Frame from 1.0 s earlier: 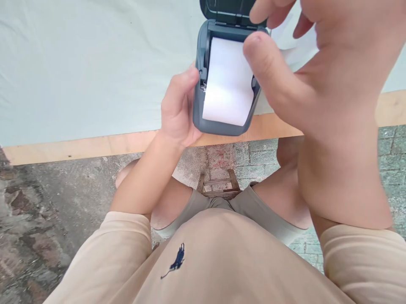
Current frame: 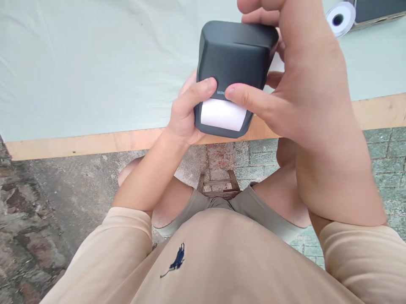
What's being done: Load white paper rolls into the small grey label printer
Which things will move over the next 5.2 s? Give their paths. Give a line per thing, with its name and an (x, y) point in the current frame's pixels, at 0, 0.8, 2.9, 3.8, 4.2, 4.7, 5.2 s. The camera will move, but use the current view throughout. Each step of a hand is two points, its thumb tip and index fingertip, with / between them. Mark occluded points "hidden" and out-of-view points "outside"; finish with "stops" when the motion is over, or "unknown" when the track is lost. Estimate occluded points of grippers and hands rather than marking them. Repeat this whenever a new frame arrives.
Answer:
small grey label printer: (233, 78) (232, 78) (226, 63) (225, 81) (229, 83) (219, 77) (228, 78)
white paper roll with wide black core: (224, 113) (233, 73) hidden (268, 124) stops
white paper roll with narrow core: (338, 20) hidden (275, 80) (245, 72) (256, 71) (222, 75) (231, 117)
left hand: (211, 67)/(230, 61) (202, 58)/(232, 57) (203, 66)/(219, 63) (216, 75)/(230, 66) (223, 82)/(230, 61) (208, 81)/(212, 67) (198, 66)/(223, 63)
right hand: (230, 94)/(225, 18) (254, 70)/(249, 64) (262, 97)/(273, 23) (227, 83)/(224, 33) (242, 81)/(232, 38) (229, 105)/(245, 104) (263, 11)/(241, 15)

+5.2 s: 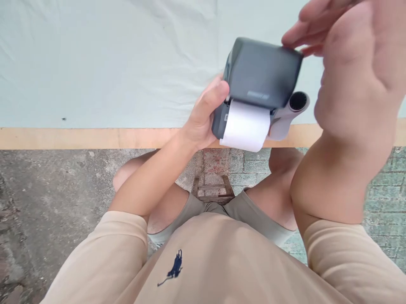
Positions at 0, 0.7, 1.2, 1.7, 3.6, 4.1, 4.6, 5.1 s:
small grey label printer: (255, 91) (251, 93) (250, 93) (248, 92) (248, 86) stops
white paper roll with narrow core: (246, 125) (238, 128) (236, 124) (250, 90) (320, 62) stops
dark smartphone: (374, 11) (374, 11) (374, 11) (374, 11) (374, 11) (374, 11) (370, 23) (367, 29)
left hand: (231, 78)/(250, 78) (241, 89)/(242, 78) (220, 82)/(238, 82) (221, 79)/(248, 77) (234, 82)/(241, 79) (233, 83)/(242, 76) (236, 85)/(249, 69) (237, 87)/(251, 73)
right hand: (303, 45)/(273, 43) (255, 103)/(257, 57) (255, 118)/(252, 58) (274, 86)/(269, 78) (341, 64)/(354, 49) (349, 54)/(375, 46) (332, 65)/(372, 19) (315, 77)/(378, 27)

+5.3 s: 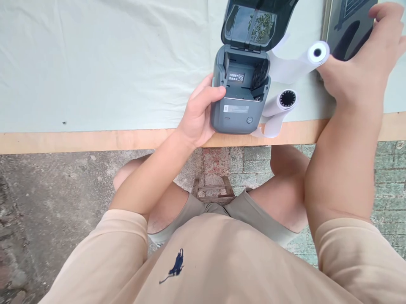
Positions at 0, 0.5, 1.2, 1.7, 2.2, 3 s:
dark smartphone: (348, 30) (344, 40) (348, 32) (353, 31) (351, 31) (349, 31)

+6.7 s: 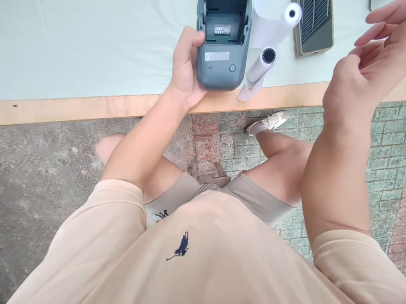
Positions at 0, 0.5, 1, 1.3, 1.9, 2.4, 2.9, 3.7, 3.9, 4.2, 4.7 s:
small grey label printer: (223, 42) (226, 48) (221, 44) (223, 46) (218, 41) (221, 42) (221, 46) (222, 42) (221, 44) (224, 53) (219, 45)
white paper roll with wide black core: (262, 65) (262, 65) (293, 29) (234, 44) (218, 27) (224, 42) (217, 78) (222, 54) (225, 38) (234, 64) (303, 22)
left hand: (195, 24)/(223, 19) (201, 29)/(223, 26) (204, 33)/(219, 35) (214, 50)/(214, 36) (206, 33)/(213, 37) (213, 44)/(214, 35) (209, 35)/(214, 37) (191, 28)/(209, 47) (205, 27)/(216, 37) (220, 49)/(224, 34) (207, 37)/(221, 31)
right hand: (345, 67)/(352, 38) (275, 93)/(271, 56) (268, 58)/(273, 46) (230, 51)/(232, 48) (227, 56)/(228, 63) outside (218, 48)/(219, 9) unknown

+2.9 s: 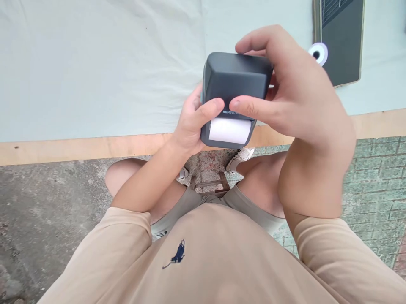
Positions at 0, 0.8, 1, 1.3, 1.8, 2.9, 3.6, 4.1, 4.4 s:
small grey label printer: (235, 100) (235, 86) (235, 94) (238, 104) (232, 94) (235, 94) (234, 94) (238, 100) (240, 93)
white paper roll with wide black core: (230, 130) (234, 96) (240, 88) (246, 105) (339, 82) (282, 112) stops
white paper roll with narrow core: (317, 55) (317, 55) (317, 55) (317, 55) (317, 55) (338, 129) (241, 88) (242, 94) (237, 116)
left hand: (222, 93)/(227, 86) (200, 73)/(219, 89) (217, 81)/(229, 85) (235, 105)/(238, 80) (219, 87)/(235, 77) (221, 90)/(231, 79) (222, 92)/(227, 77) (228, 102)/(232, 83) (218, 84)/(236, 81)

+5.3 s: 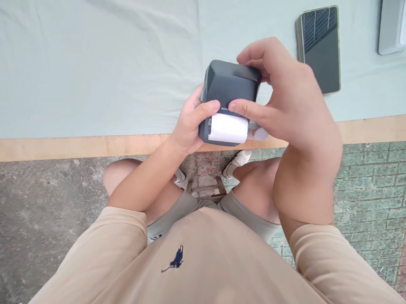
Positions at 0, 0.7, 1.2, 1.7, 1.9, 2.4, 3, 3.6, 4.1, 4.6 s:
small grey label printer: (230, 102) (226, 90) (232, 108) (224, 98) (226, 98) (226, 98) (228, 102) (225, 101) (230, 103) (233, 104)
white paper roll with wide black core: (259, 133) (259, 133) (259, 133) (259, 133) (259, 133) (273, 118) (247, 104) (234, 135) (235, 104) (237, 104)
white paper roll with narrow core: (228, 128) (226, 99) (239, 110) (345, 35) (289, 76) (296, 77) stops
left hand: (217, 97)/(225, 89) (200, 85)/(218, 88) (226, 106)/(229, 89) (208, 89)/(220, 87) (210, 91)/(225, 84) (209, 91)/(221, 90) (222, 100)/(226, 89) (217, 93)/(223, 90) (219, 96)/(225, 86) (227, 107)/(229, 87)

